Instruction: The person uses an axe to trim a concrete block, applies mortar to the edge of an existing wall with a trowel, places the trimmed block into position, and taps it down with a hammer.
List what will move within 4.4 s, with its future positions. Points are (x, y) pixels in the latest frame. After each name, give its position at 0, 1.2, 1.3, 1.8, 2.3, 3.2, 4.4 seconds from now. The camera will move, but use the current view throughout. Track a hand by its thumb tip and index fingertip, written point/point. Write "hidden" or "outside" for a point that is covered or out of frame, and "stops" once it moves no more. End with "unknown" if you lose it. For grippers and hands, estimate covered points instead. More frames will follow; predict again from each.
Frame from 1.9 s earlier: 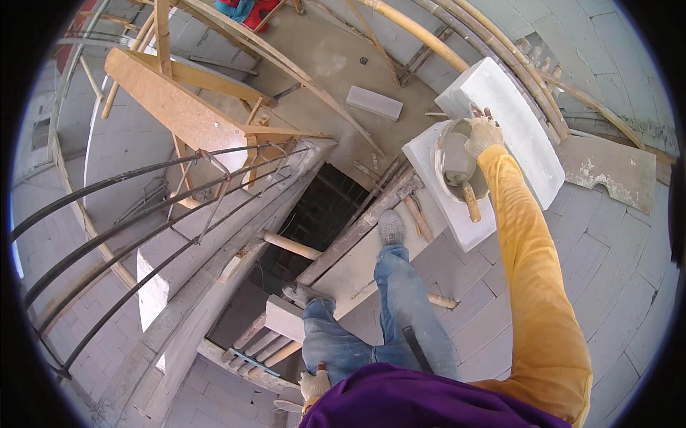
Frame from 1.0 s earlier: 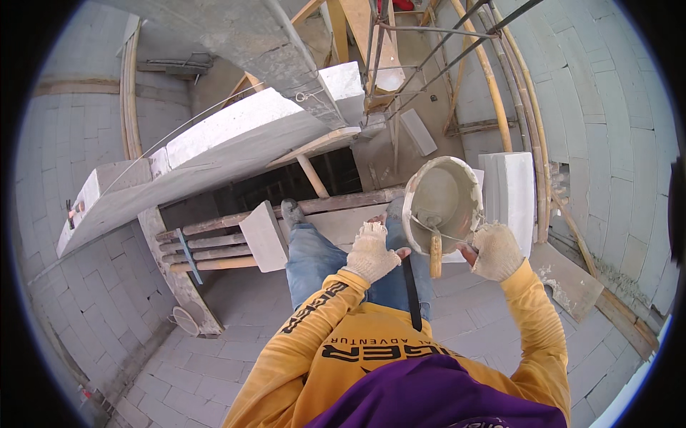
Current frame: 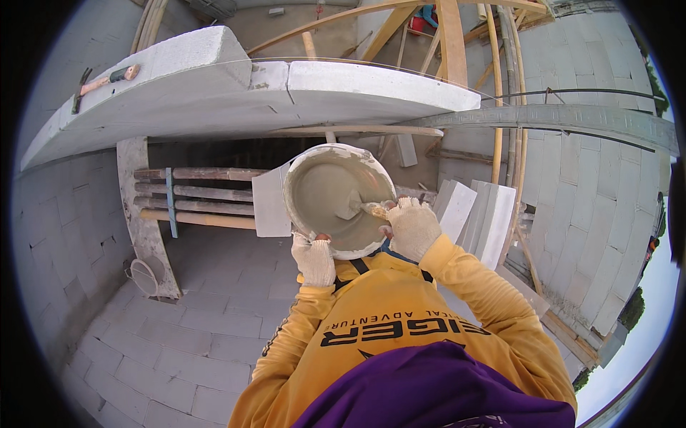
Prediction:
white mortar bucket: (338, 200) (349, 199) (350, 199) (352, 197) (342, 194) (307, 206) (301, 207)
wooden-handled trowel: (367, 208) (377, 199) (381, 191) (384, 192) (372, 191) (382, 91) (386, 157)
left hand: (324, 235)/(314, 219) (337, 236)/(333, 228) (338, 235)/(334, 227) (340, 232)/(334, 220) (327, 227)/(323, 221) (298, 246)/(291, 236) (285, 244)/(280, 235)
right hand: (389, 229)/(393, 208) (410, 216)/(400, 207) (409, 215)/(401, 207) (407, 207)/(403, 196) (406, 204)/(415, 214) (407, 115)/(404, 97) (400, 196)/(406, 177)

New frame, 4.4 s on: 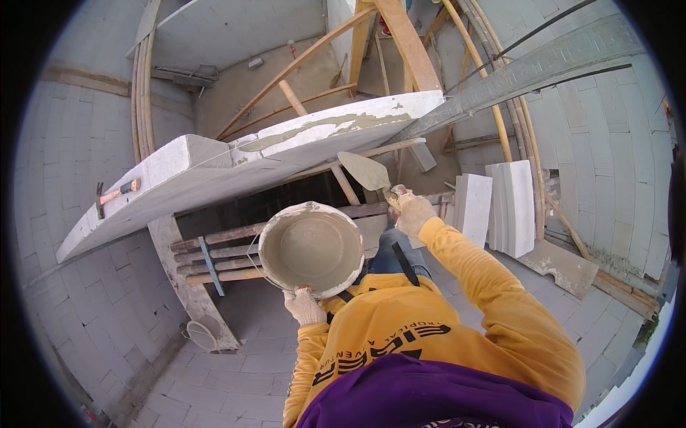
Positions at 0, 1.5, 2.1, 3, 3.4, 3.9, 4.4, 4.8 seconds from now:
white mortar bucket: (311, 249) (304, 223) (302, 221) (311, 226) (312, 231) (331, 227) (330, 224) (312, 234)
wooden-handled trowel: (377, 182) (399, 117) (372, 131) (343, 130) (402, 104) (347, 218) (372, 205) (400, 146)
left hand: (304, 284)/(299, 277) (285, 256)/(280, 242) (279, 251)/(276, 238) (298, 262)/(294, 251) (304, 267)/(298, 257) (325, 262)/(322, 257) (317, 257)/(314, 251) (297, 265)/(292, 255)
right hand: (396, 215)/(398, 196) (400, 120)/(391, 123) (388, 126)/(371, 125) (359, 168)/(361, 149) (406, 136)/(408, 132) (374, 240)/(373, 234) (387, 226)/(391, 230) (411, 142)/(392, 139)

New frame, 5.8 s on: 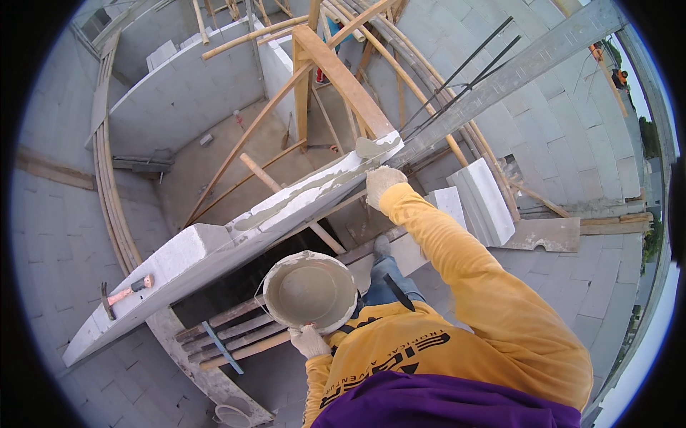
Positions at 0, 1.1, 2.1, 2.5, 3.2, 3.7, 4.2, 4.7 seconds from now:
white mortar bucket: (310, 291) (316, 298) (348, 288) (350, 296) (360, 288) (362, 284) (354, 288) (342, 295)
wooden-handled trowel: (371, 155) (374, 179) (411, 164) (398, 164) (404, 163) (410, 217) (376, 281) (290, 225)
left hand: (310, 325)/(302, 315) (315, 333)/(307, 322) (355, 321)/(339, 316) (364, 328)/(350, 325) (374, 320)/(360, 317) (375, 309)/(368, 308) (369, 314)/(361, 311) (353, 323)/(344, 317)
right hand: (375, 190)/(378, 182) (366, 208)/(374, 203) (426, 188)/(429, 175) (415, 189)/(415, 175) (415, 173)/(416, 180) (439, 224)/(437, 216) (397, 273)/(394, 261) (322, 230)/(320, 214)

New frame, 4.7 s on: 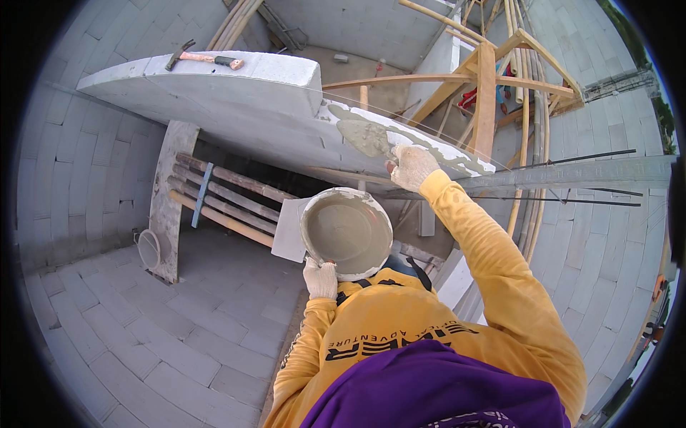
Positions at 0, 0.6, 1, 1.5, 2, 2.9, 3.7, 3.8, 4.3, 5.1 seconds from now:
white mortar bucket: (346, 233) (327, 230) (327, 227) (312, 224) (311, 229) (306, 268) (312, 254) (317, 250) (326, 235) (314, 226)
wooden-handled trowel: (373, 142) (422, 141) (378, 132) (422, 131) (424, 139) (366, 185) (350, 212) (340, 225) (355, 204) (428, 150)
left hand: (330, 262)/(328, 251) (312, 259)/(310, 250) (307, 252)/(307, 245) (295, 251)/(294, 243) (297, 262)/(292, 249) (296, 301)/(292, 293) (304, 288)/(299, 281) (307, 284)/(304, 277) (315, 266)/(312, 258) (298, 257)/(295, 245)
right hand: (391, 168)/(398, 158) (430, 171)/(434, 157) (380, 163)/(386, 151) (416, 160)/(419, 155) (412, 174)/(422, 166) (362, 211)/(372, 202) (371, 230)/(377, 223) (368, 242)/(371, 234) (374, 218)/(383, 211) (422, 182)/(431, 170)

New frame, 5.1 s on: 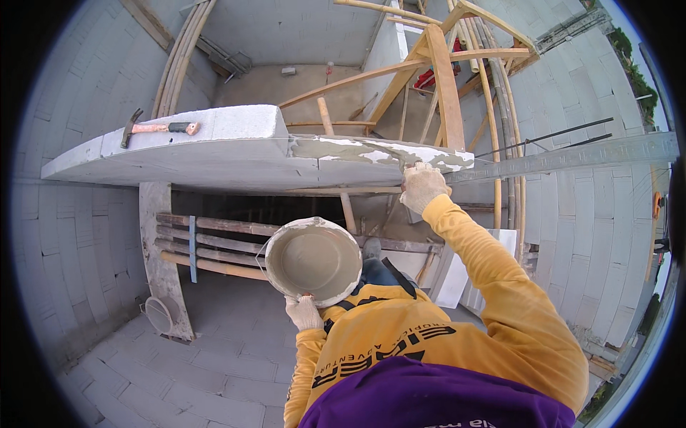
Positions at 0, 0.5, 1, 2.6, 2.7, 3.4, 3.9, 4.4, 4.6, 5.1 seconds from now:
white mortar bucket: (313, 261) (320, 266) (333, 267) (310, 300) (308, 296) (308, 265) (282, 254) (289, 259) stops
wooden-handled trowel: (403, 158) (418, 149) (346, 251) (278, 172) (283, 220) (334, 258) (297, 246) (300, 256) stops
left hand: (307, 294)/(301, 284) (310, 297)/(306, 287) (331, 295)/(325, 286) (309, 337)/(297, 328) (309, 331)/(298, 322) (320, 291)/(312, 289) (293, 275)/(291, 275) (301, 291)/(304, 294) (313, 287)/(311, 286) (345, 267)/(339, 256)
right hand: (405, 192)/(411, 177) (424, 181)/(430, 175) (373, 266)/(372, 256) (262, 206)/(271, 198) (295, 244)/(295, 232) (373, 258)/(378, 250) (429, 252)/(429, 248) (438, 271)/(435, 268) (437, 273)/(434, 270) (440, 301)/(442, 299)

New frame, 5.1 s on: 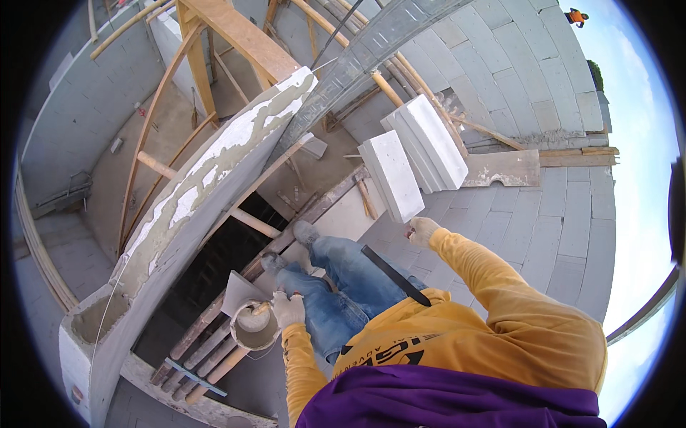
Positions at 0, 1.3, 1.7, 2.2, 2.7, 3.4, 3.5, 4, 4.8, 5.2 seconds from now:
white concrete block: (434, 139) (430, 136) (425, 141) (433, 130) (406, 136) (398, 154) (399, 157) (403, 156) (302, 250) (242, 361)
left hand: (294, 295)/(280, 288) (321, 283)/(307, 279) (313, 296)/(300, 292) (320, 275)/(311, 273) (329, 282)/(320, 282) (333, 259)/(316, 260) (338, 249)/(318, 252) (366, 197)/(366, 197) (365, 230)/(386, 211) (305, 337)/(301, 305)
right hand: (409, 236)/(409, 230) (423, 162)/(437, 147) (425, 156)/(430, 141) (442, 152)/(449, 137) (415, 172)/(421, 159) (406, 174)/(413, 156) (411, 175)/(416, 155) (449, 176)/(436, 144) (399, 254)/(343, 219) (367, 351)/(289, 315)

